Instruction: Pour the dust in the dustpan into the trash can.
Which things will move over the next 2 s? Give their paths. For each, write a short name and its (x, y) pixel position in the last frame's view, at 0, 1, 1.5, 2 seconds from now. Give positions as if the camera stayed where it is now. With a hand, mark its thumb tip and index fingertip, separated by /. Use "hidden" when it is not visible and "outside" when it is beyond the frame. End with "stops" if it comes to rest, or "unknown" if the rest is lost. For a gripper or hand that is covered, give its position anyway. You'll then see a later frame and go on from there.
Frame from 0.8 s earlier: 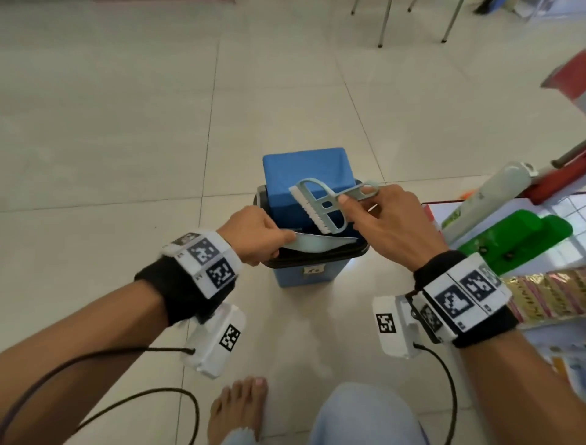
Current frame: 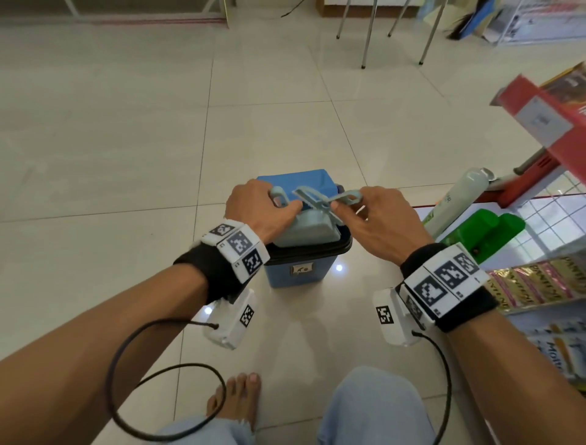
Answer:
light blue dustpan: (305, 229) (294, 242) (284, 249) (215, 298)
small light blue hand brush: (320, 202) (326, 218) (324, 222) (219, 277)
left hand: (302, 198)/(277, 214) (279, 225)/(261, 238) (259, 238)/(250, 242) (194, 244)/(204, 260)
right hand: (331, 198)/(338, 214) (342, 214)/(342, 227) (345, 217)/(340, 215) (211, 251)/(221, 256)

